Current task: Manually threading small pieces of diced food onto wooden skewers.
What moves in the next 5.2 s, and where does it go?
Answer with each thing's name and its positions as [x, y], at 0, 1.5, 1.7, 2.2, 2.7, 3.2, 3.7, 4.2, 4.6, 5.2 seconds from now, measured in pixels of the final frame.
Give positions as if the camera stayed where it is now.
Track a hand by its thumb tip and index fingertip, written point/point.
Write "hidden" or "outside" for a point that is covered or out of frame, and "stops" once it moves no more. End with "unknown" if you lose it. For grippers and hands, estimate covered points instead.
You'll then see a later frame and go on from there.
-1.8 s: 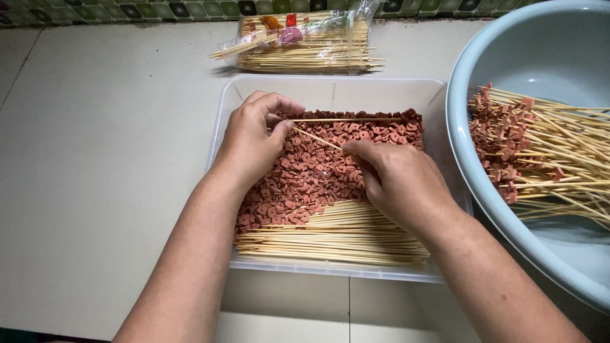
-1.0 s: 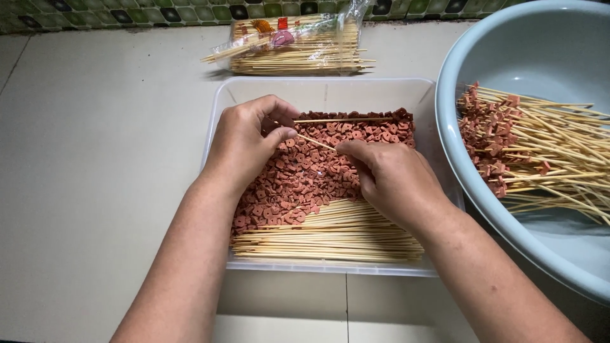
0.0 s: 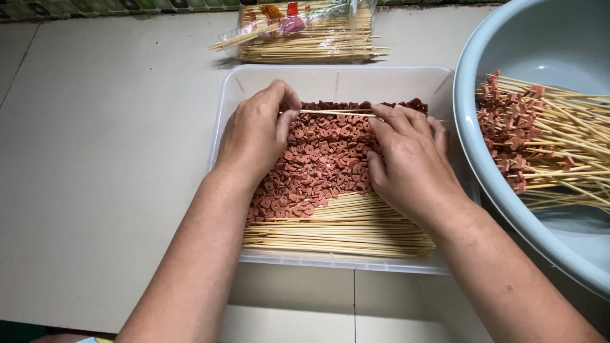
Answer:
wooden skewer: hidden [340, 213] [344, 205] [353, 164] [356, 142] [356, 143] [356, 144] [358, 146] [359, 147] [347, 119]
left hand: [286, 117]/[293, 113] [326, 166]/[330, 161] [322, 159]/[329, 154] [306, 122]/[310, 121] [282, 100]/[295, 92] [289, 104]/[293, 90] [292, 109]/[296, 102] [297, 116]/[300, 112] [319, 125]/[312, 109] [288, 115]/[302, 125]
right hand: [376, 158]/[372, 127] [351, 215]/[345, 208] [348, 210]/[342, 204] [361, 171]/[344, 157] [370, 153]/[347, 135] [370, 155]/[348, 134] [368, 153]/[347, 136] [370, 154]/[348, 137] [370, 159]/[345, 142] [373, 157]/[364, 142]

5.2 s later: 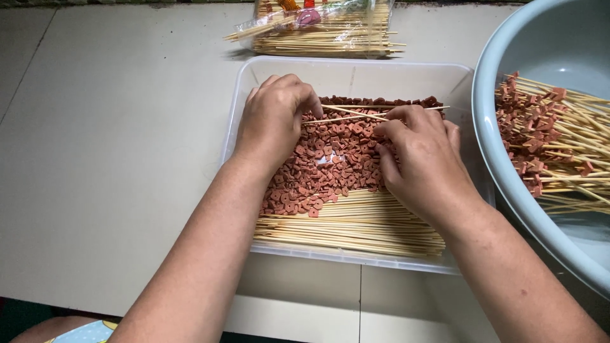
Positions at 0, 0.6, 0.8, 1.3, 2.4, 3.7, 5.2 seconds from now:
wooden skewer: hidden hidden hidden [355, 218] [345, 182] [354, 146] [364, 113]
left hand: [300, 107]/[314, 118] [297, 116]/[304, 115] [316, 125]/[317, 126] [333, 185]/[328, 170] [328, 165]/[332, 169] [311, 100]/[318, 95] [279, 69]/[282, 61]
right hand: [385, 152]/[377, 137] [354, 222]/[356, 210] [357, 220]/[357, 213] [360, 226]/[362, 217] [346, 186]/[337, 196] [353, 150]/[354, 161] [376, 129]/[362, 118]

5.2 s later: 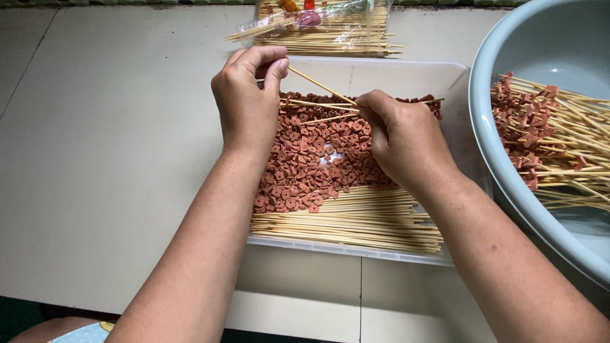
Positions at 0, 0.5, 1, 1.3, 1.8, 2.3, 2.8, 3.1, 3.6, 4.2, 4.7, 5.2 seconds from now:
wooden skewer: [360, 106] [365, 106] [363, 113] [377, 124] [367, 124] [353, 113] [352, 108] [352, 119] stops
left hand: [280, 63]/[284, 56] [287, 70]/[289, 59] [300, 80]/[293, 68] [309, 109]/[306, 100] [312, 117]/[315, 117] [289, 102]/[302, 106] [291, 106]/[301, 107] [319, 119]/[321, 115] [334, 170]/[336, 155] [335, 169]/[337, 163] [331, 166]/[337, 158] [337, 165]/[349, 153]
right hand: [372, 121]/[359, 111] [378, 122]/[362, 111] [372, 124]/[359, 122] [373, 125]/[360, 123] [370, 131]/[361, 126] [365, 128]/[360, 120] [335, 215]/[338, 204] [336, 217]/[344, 209] [340, 232]/[349, 224] [345, 224]/[356, 226] [340, 222]/[355, 228] [337, 222]/[355, 229]

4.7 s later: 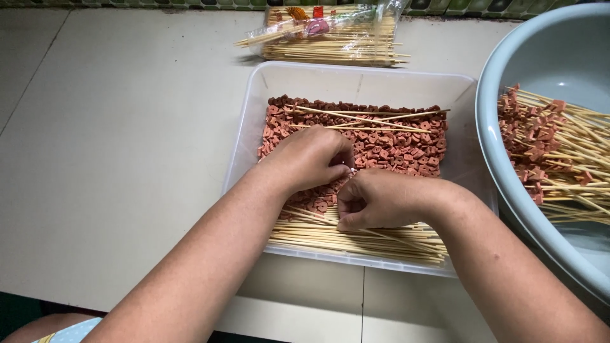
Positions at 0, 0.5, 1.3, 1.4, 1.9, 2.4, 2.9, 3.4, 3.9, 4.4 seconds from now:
wooden skewer: [355, 227] [354, 226] [355, 226] [355, 221] [368, 140] [363, 135] [367, 131] [368, 129] [368, 132] [382, 115]
left hand: [337, 171]/[343, 164] [343, 170]/[355, 159] [338, 133]/[348, 129] [330, 119]/[339, 115] [301, 82]/[308, 76] [305, 87]/[311, 74] [308, 89]/[313, 73] [309, 90]/[314, 83] [315, 87]/[321, 86] [306, 76]/[306, 80]
right hand: [345, 228]/[360, 234] [342, 228]/[360, 235] [339, 223]/[350, 230] [339, 217]/[348, 223] [366, 137]/[355, 129] [368, 138]/[347, 120] [372, 139]/[350, 117] [374, 139]/[351, 115] [367, 134]/[349, 116] [389, 124]/[377, 119]

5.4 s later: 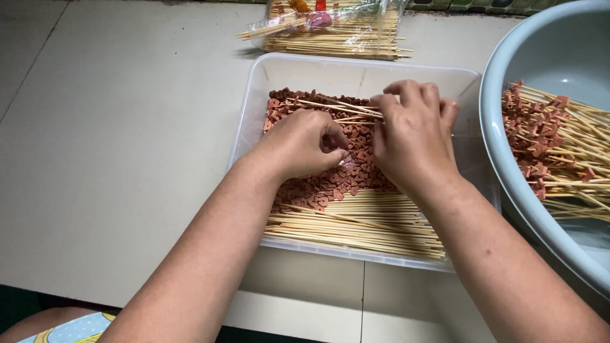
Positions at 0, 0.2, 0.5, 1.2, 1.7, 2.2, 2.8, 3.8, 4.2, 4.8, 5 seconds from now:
wooden skewer: hidden hidden hidden [355, 217] [355, 218] [354, 217] [352, 216] [351, 211] [355, 186] [353, 170] [356, 165]
left hand: [333, 153]/[338, 150] [333, 160]/[336, 148] [334, 169]/[334, 162] [340, 177]/[334, 172] [337, 177]/[333, 171] [338, 160]/[332, 161] [316, 212]/[320, 189] [329, 180]/[328, 175] [329, 163]/[331, 160] [330, 164]/[332, 152] [328, 141]/[335, 136]
right hand: [387, 122]/[379, 108] [339, 166]/[342, 166] [339, 230]/[354, 223] [347, 223]/[357, 230] [348, 226]/[353, 224] [344, 226]/[355, 222] [343, 224]/[352, 221] [345, 218]/[353, 216] [352, 191]/[351, 190] [345, 177]/[337, 173] [350, 170]/[339, 168]

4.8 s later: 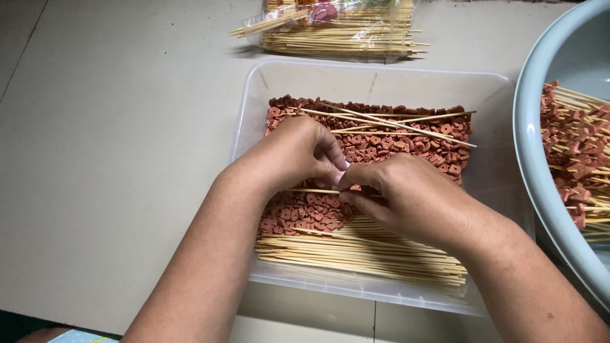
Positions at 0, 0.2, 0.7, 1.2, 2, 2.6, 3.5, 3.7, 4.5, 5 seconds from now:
wooden skewer: [362, 194] [366, 189] [378, 149] [380, 147] stops
small reddish food piece: hidden hidden hidden [315, 103] [316, 101] [326, 108] [323, 105] [328, 107] [326, 105] [323, 104]
left hand: [337, 188]/[339, 174] [334, 162]/[342, 156] [313, 102]/[317, 100] [309, 102]/[316, 96] [308, 101]/[314, 95] [320, 109]/[322, 104] [317, 105]/[318, 103] [321, 113]/[319, 104] stops
right hand: [354, 203]/[345, 197] [359, 195]/[347, 191] [378, 157]/[364, 139] [381, 153]/[368, 133] [384, 153]/[370, 135] [384, 153]/[369, 136] [383, 152]/[370, 134] [384, 154]/[370, 134] [387, 153]/[371, 138] [382, 153]/[370, 138]

